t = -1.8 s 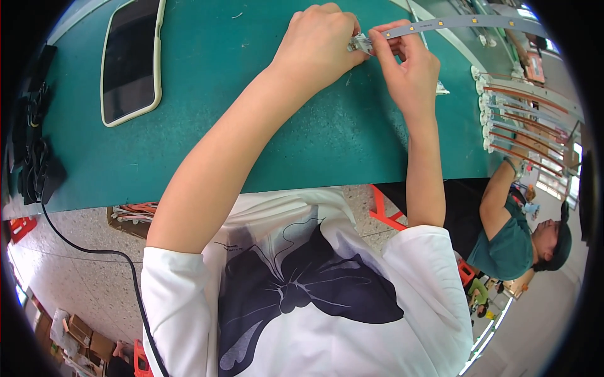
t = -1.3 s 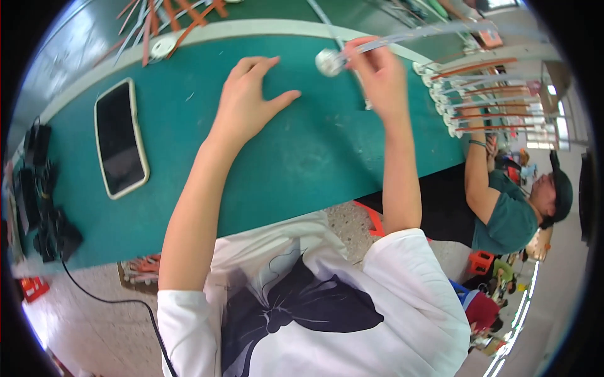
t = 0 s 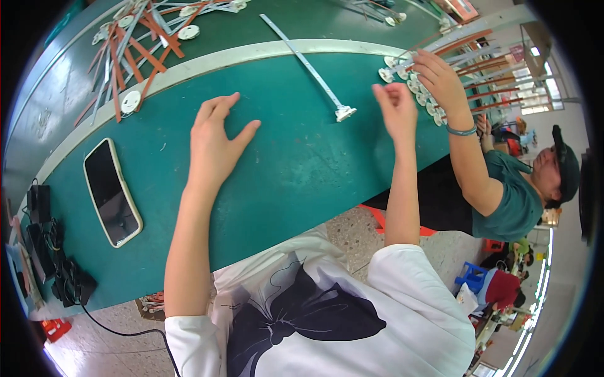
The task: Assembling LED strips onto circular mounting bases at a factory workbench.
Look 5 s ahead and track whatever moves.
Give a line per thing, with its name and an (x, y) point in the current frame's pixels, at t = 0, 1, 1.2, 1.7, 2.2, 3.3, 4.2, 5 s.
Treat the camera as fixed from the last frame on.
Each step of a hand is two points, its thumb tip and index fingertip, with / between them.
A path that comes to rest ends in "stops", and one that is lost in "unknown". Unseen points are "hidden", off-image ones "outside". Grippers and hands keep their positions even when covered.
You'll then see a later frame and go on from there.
LED strip with round white base: (308, 65) (410, 35) (420, 37) (416, 34) (416, 34) (410, 39) stops
LED strip with round white base: (116, 85) (116, 85) (116, 85) (116, 85) (116, 85) (111, 79) (275, 45) (338, 68)
left hand: (252, 125)/(234, 96) (250, 123)/(233, 96) (253, 123)/(236, 96) (254, 123)/(237, 96) (254, 123)/(236, 97) (257, 120)/(247, 95) (276, 131)/(270, 108) (270, 139)/(263, 126)
right hand: (371, 87)/(379, 88) (368, 62)/(373, 63) (370, 66)/(374, 63) (374, 61)/(376, 62) (373, 60)/(375, 61) (146, 109)/(136, 100) (272, 68)/(270, 80) (281, 97)/(278, 94)

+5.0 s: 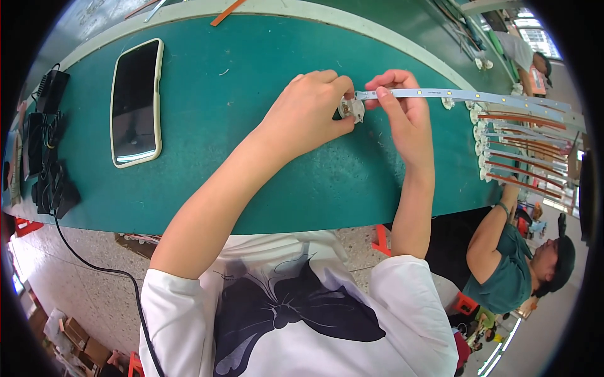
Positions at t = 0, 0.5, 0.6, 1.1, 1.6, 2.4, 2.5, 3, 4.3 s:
LED strip with round white base: (462, 95) (453, 76) (453, 77) (449, 78) (446, 75) (467, 85) (506, 118) (516, 118) (518, 125)
left hand: (346, 121)/(345, 103) (346, 113)/(337, 98) (347, 113)/(337, 98) (348, 112)/(340, 94) (349, 113)/(339, 97) (349, 115)/(344, 85) (349, 118)/(347, 78) (344, 110)/(347, 72) (351, 81)/(341, 58)
right hand: (383, 86)/(377, 80) (371, 92)/(379, 84) (372, 91)/(378, 85) (370, 93)/(376, 91) (366, 91)/(372, 90) (379, 94)/(382, 92) (435, 103)/(437, 99) (462, 112)/(466, 114) (350, 29)/(355, 25)

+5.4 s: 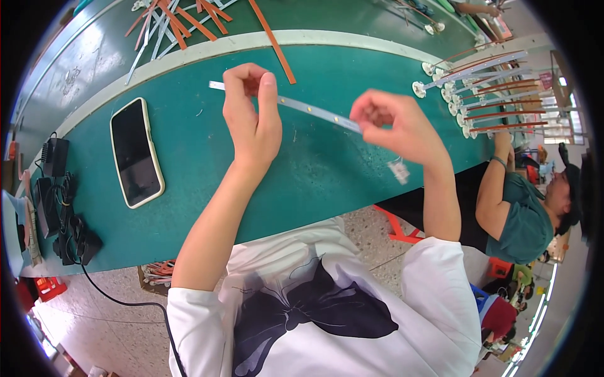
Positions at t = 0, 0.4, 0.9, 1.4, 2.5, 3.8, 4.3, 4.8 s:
LED strip with round white base: (311, 110) (342, 44) (331, 49) (367, 47) (354, 55) (333, 41) (353, 51) (370, 41)
left hand: (279, 80)/(269, 76) (324, 122)/(315, 104) (306, 116)/(303, 105) (303, 123)/(289, 99) (306, 114)/(295, 99) (308, 110)/(296, 98) (309, 110)/(295, 98) (309, 110)/(293, 92)
right hand: (363, 131)/(354, 120) (343, 59)/(337, 43) (308, 97)/(303, 90) (319, 76)/(317, 75) (312, 89)/(317, 82) (307, 86)/(311, 79) (313, 86)/(315, 81) (313, 88)/(315, 83)

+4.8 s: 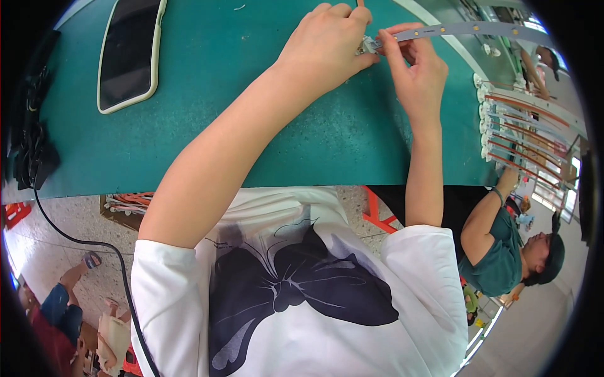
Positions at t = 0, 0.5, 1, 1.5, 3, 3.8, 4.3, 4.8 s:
LED strip with round white base: (474, 27) (521, 72) (523, 98) (516, 96) stops
LED strip with round white base: (361, 3) (361, 3) (361, 3) (361, 3) (455, 31) (432, 24) (435, 22) (440, 23)
left hand: (370, 54)/(360, 28) (365, 61)/(361, 21) (361, 58)/(359, 19) (356, 37)/(350, 16) (365, 52)/(366, 21) (373, 50)/(367, 16) stops
right hand: (383, 35)/(385, 32) (457, 57)/(458, 57) (467, 82)/(470, 85) outside (412, 25)/(396, 23) (383, 36)/(382, 33) (382, 35)/(385, 35) (376, 39)/(378, 38)

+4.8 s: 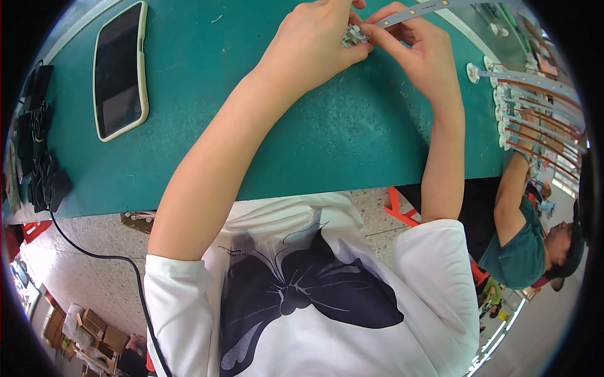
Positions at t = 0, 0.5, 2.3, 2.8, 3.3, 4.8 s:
LED strip with round white base: (439, 4) (446, 38) (538, 107) (546, 192) hidden hidden
left hand: (373, 43)/(359, 6) (361, 15)/outside (378, 40)/outside (379, 41)/outside (377, 40)/outside (377, 59)/(383, 35)
right hand: (371, 30)/(374, 28) (399, 18)/(394, 14) (484, 92)/(483, 88) (502, 164)/(508, 169) outside (454, 10)/outside

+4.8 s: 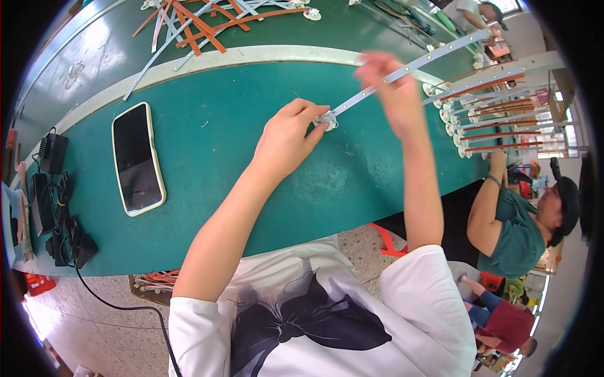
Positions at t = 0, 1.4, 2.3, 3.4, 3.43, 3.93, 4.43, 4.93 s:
LED strip with round white base: (411, 67) (415, 92) (387, 85) (377, 80) (378, 80) (374, 70) (380, 74) (378, 74)
left hand: (323, 131)/(324, 110) (301, 90)/(324, 108) (312, 121)/(308, 105) (320, 124)/(309, 98) (320, 124)/(309, 97) (320, 125)/(310, 97) (319, 124)/(307, 99) (314, 124)/(305, 111)
right hand: (366, 71)/(365, 58) (354, 95)/(350, 89) (338, 97)/(335, 91) (327, 101)/(328, 95) (329, 102)/(330, 96) (327, 101)/(331, 98) (334, 97)/(337, 93) (335, 93)/(339, 89)

